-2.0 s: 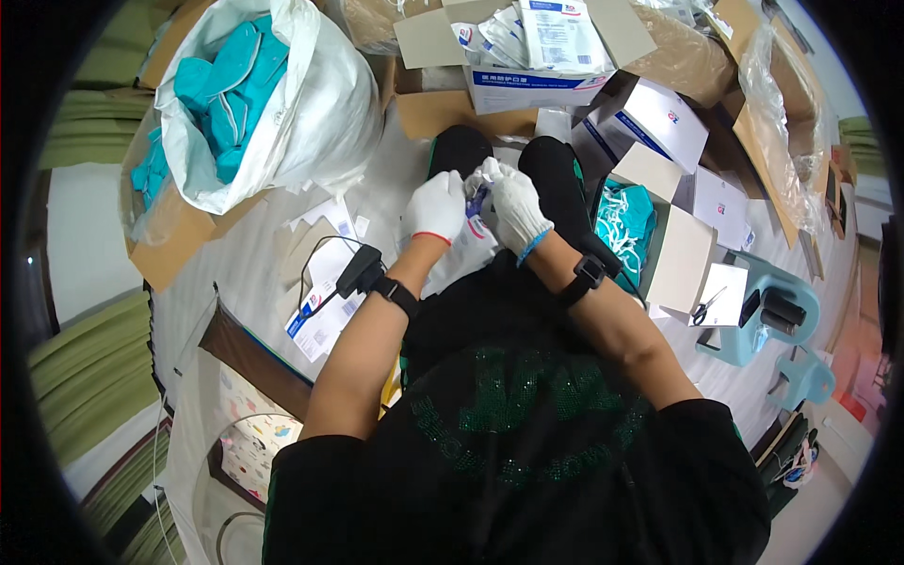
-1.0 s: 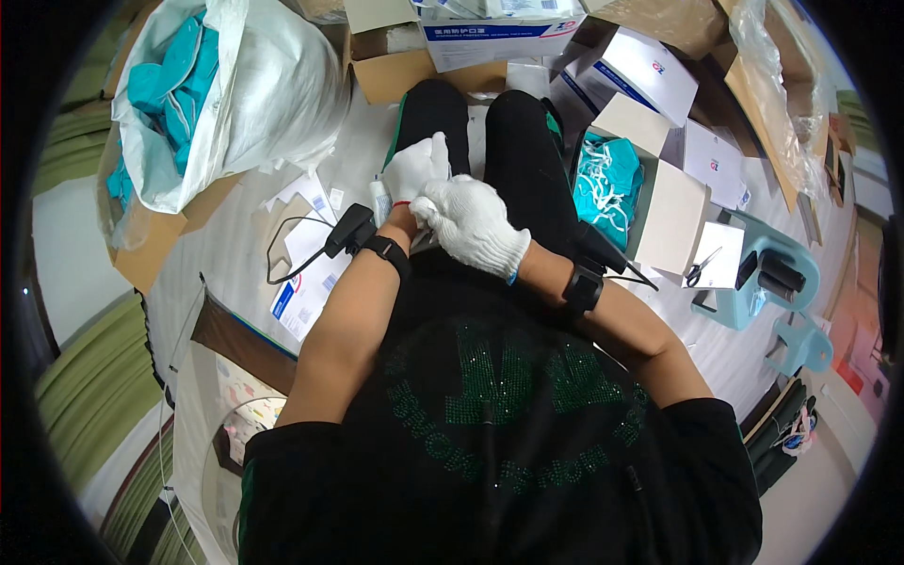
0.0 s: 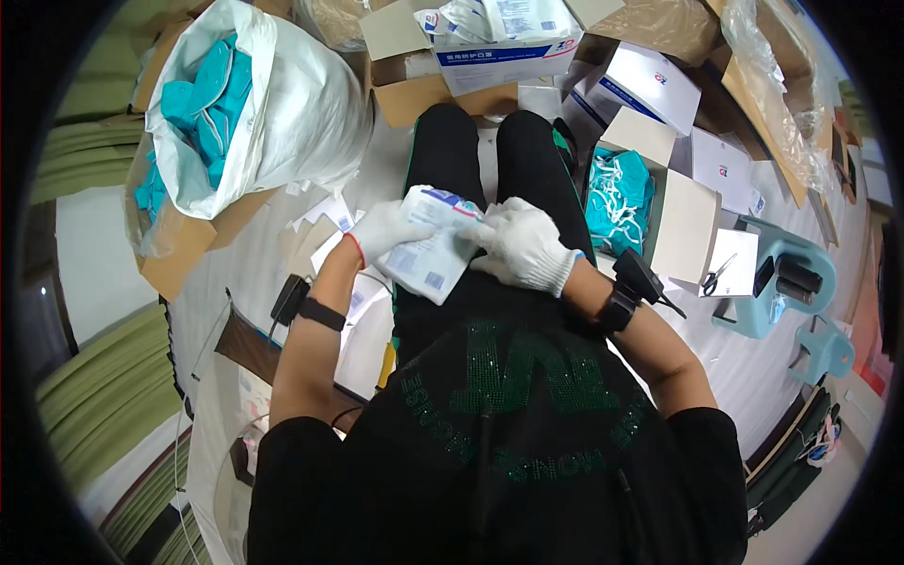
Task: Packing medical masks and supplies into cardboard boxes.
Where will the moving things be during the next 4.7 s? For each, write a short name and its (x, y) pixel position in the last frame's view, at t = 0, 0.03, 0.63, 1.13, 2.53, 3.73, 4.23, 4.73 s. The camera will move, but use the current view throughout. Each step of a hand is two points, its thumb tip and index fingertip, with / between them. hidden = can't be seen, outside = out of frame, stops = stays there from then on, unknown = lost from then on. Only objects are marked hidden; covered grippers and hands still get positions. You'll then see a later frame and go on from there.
bunch of white mask pouches: (432, 244) (437, 238) (639, 215) (637, 216) (688, 240) (690, 253) (700, 247) (850, 156)
bunch of teal masks: hidden hidden hidden hidden (673, 222) (684, 229) (648, 222) (631, 209)
left hand: (433, 224)/(427, 214) (437, 218)/(435, 211) (633, 190)/(641, 208) (580, 168)/(584, 185) (602, 188)/(602, 196) (662, 235)/(657, 221) (649, 211)/(639, 201) (623, 237)/(602, 221)
right hand: (484, 265)/(472, 232) (487, 265)/(472, 228) (653, 243)/(658, 230) (668, 230)/(670, 233) (716, 284)/(716, 284) (708, 276)/(703, 282) (718, 278)/(713, 285) (840, 206)/(830, 196)

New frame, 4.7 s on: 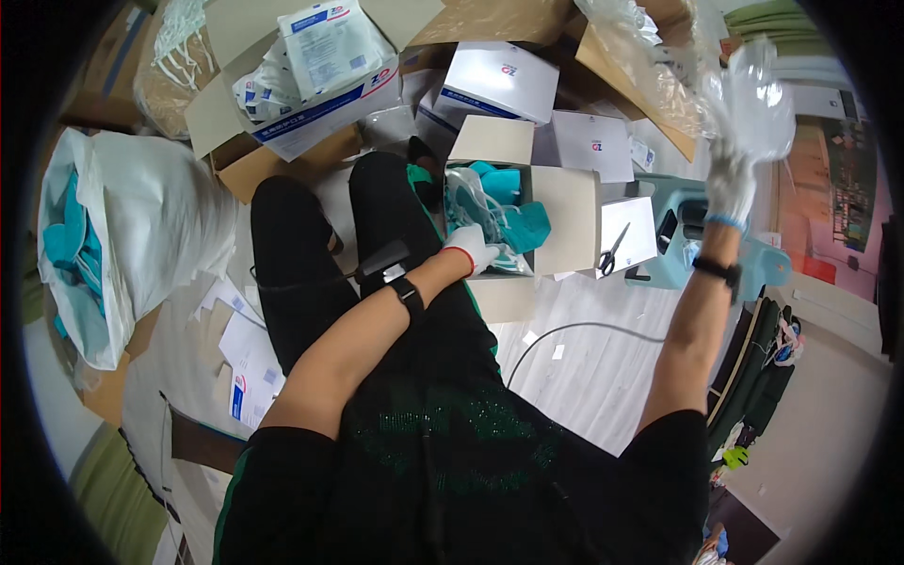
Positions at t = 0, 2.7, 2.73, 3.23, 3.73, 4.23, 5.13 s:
bunch of white mask pouches: (332, 47) (332, 47) (332, 47) (332, 47) (338, 50) (331, 166) (382, 292)
left hand: (499, 252)/(476, 239) (306, 246)/(311, 239) (308, 244)/(313, 237) (304, 73)/(297, 76) (331, 48)/(327, 58) (336, 148)/(331, 128) (390, 236)/(383, 240)
right hand: (746, 156)/(731, 148) (696, 52)/(686, 43) (702, 48)/(691, 39) (406, 21)/outside (384, 61)/(393, 55) (347, 127)/(349, 105) (379, 199)/(389, 203)

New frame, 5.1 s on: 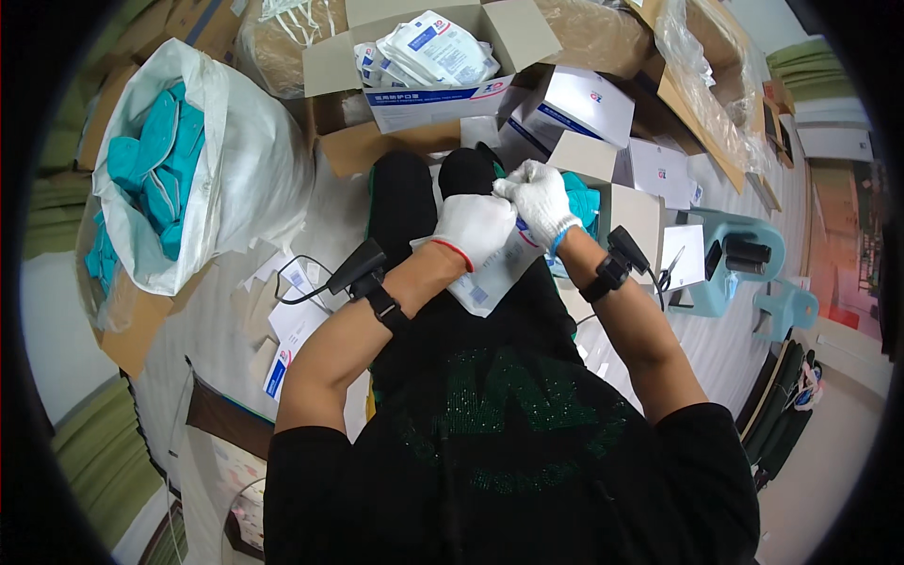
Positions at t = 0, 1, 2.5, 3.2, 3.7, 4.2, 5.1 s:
bunch of white mask pouches: (494, 266) (521, 249) (576, 226) (616, 243) (597, 238) (585, 233) (572, 218)
left hand: (508, 217)/(496, 221) (561, 210)/(548, 211) (529, 181)/(544, 193) (575, 210)/(564, 225) (527, 208)/(520, 217) (535, 211)/(528, 219) (566, 250)/(559, 255)
right hand: (498, 184)/(506, 189) (543, 160)/(551, 189) (631, 262)/(588, 264) (654, 269)/(651, 269) (634, 230)/(636, 228) (614, 236)/(614, 231) (584, 240)/(579, 244)

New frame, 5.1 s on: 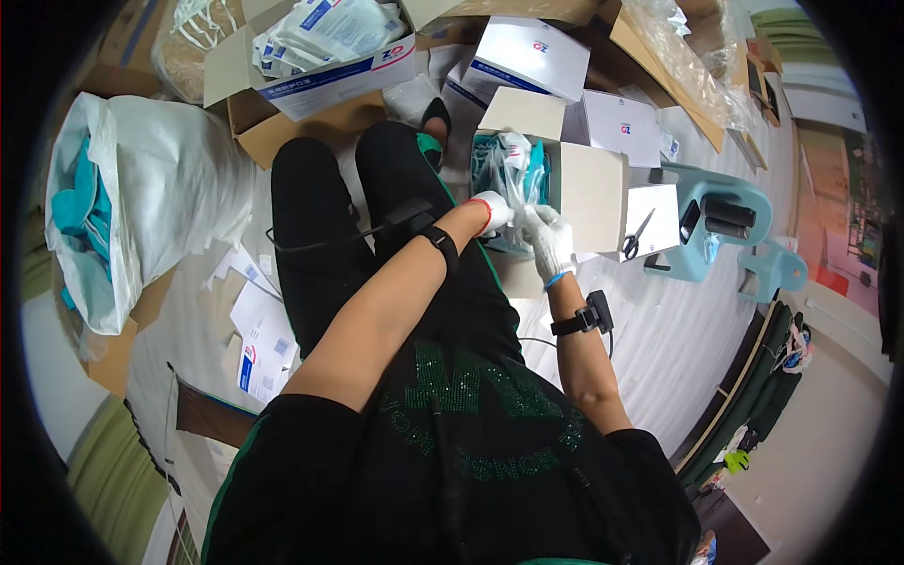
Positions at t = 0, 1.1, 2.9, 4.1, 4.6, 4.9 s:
bunch of white mask pouches: (511, 184) (544, 212) outside hidden hidden hidden
bunch of white mask pouches: (332, 27) (332, 27) (332, 27) (343, 37) (356, 18) (349, 23)
bunch of teal masks: (534, 172) (514, 194) (508, 184) (499, 170) stops
left hand: (510, 218)/(504, 224) (495, 192)/(494, 197) (495, 203)/(491, 201) (314, 40)/(310, 49) (358, 7)/(345, 18) (325, 25)/(330, 12)
right hand: (524, 208)/(521, 212) (595, 243)/(595, 238) (540, 110)/(524, 116) (521, 180)/(545, 159) (515, 194)/(528, 175) (504, 118)/(516, 88)

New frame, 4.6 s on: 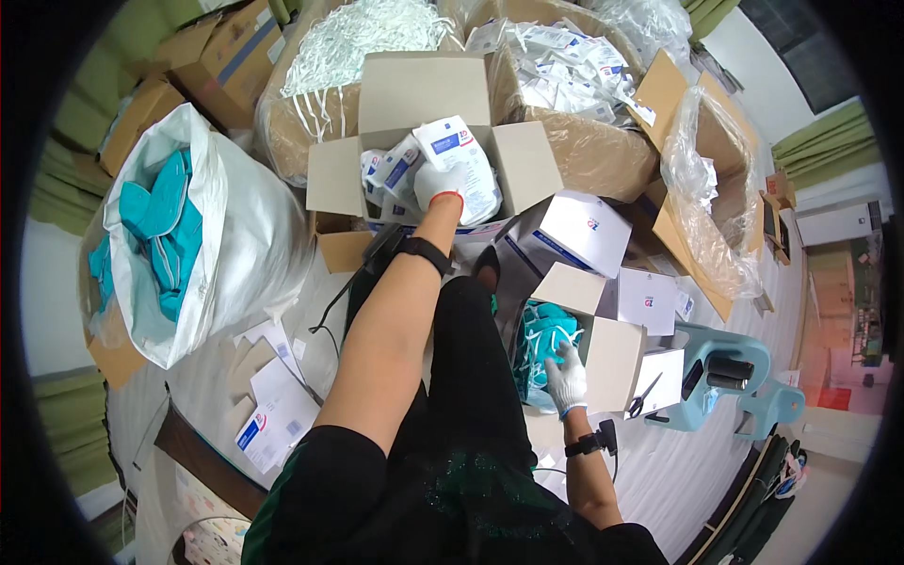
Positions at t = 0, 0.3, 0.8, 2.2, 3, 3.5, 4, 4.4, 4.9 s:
bunch of white mask pouches: (459, 169) (473, 201) (463, 381) (505, 381) (546, 366) (588, 354) (600, 354) (613, 362) (638, 369)
left hand: (465, 162)/(450, 166) (458, 200)/(461, 185) (476, 363)/(464, 357) (481, 334)/(490, 330) (533, 343)/(551, 348) (507, 329)/(501, 352) (508, 334)/(503, 353) (511, 336)/(505, 353) (577, 372)/(577, 362)
right hand: (551, 359)/(564, 343) (566, 312)/(578, 284) (504, 347)/(506, 324) (606, 331)/(595, 338) (579, 404)/(588, 388) (603, 384)/(610, 381) (617, 390)/(618, 388) (639, 393)/(642, 396) (631, 402)/(631, 399)

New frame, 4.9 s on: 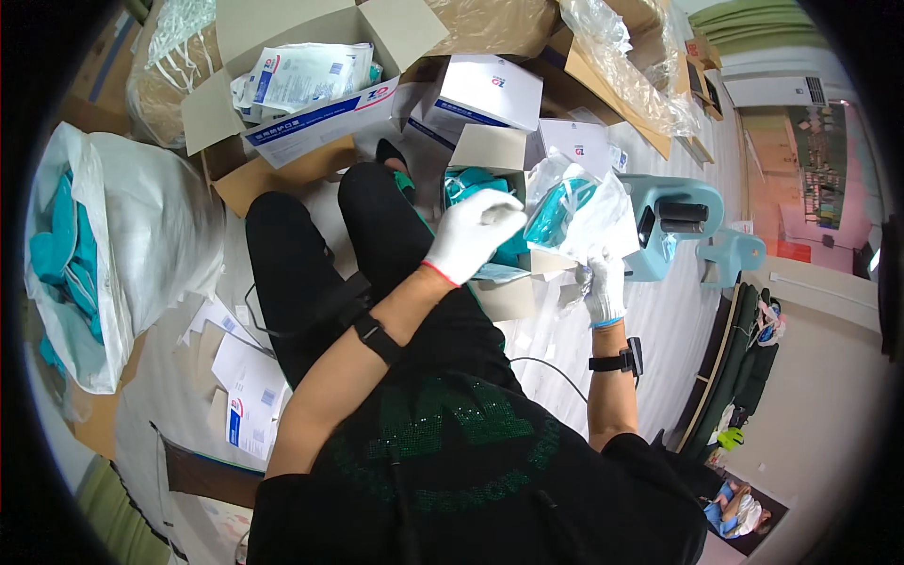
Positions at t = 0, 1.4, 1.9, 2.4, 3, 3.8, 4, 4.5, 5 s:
bunch of white mask pouches: (586, 212) (611, 213) (657, 72) (609, 18) hidden hidden hidden hidden hidden
bunch of white mask pouches: (314, 76) (314, 76) (314, 76) (314, 76) (293, 81) (255, 41) (256, 156) (257, 251) (255, 276)
bunch of teal masks: (557, 212) (484, 207) (476, 209) (476, 209) (476, 209) (476, 209) hidden hidden hidden
left hand: (518, 220)/(515, 210) (462, 216)/(465, 207) (432, 198)/(432, 190) (320, 235)/(323, 228) (321, 220)/(330, 215) (297, 205)/(283, 178) (279, 194)/(232, 144) (291, 257)/(253, 225) (277, 260)/(265, 237)
right hand: (589, 249)/(589, 246) (629, 252)/(624, 258) (673, 137)/(672, 137) (615, 85)/(616, 80) (317, 69)/(342, 33) (326, 66)/(322, 45) (324, 208)/(319, 164) (303, 230)/(310, 171) (296, 237)/(297, 192)

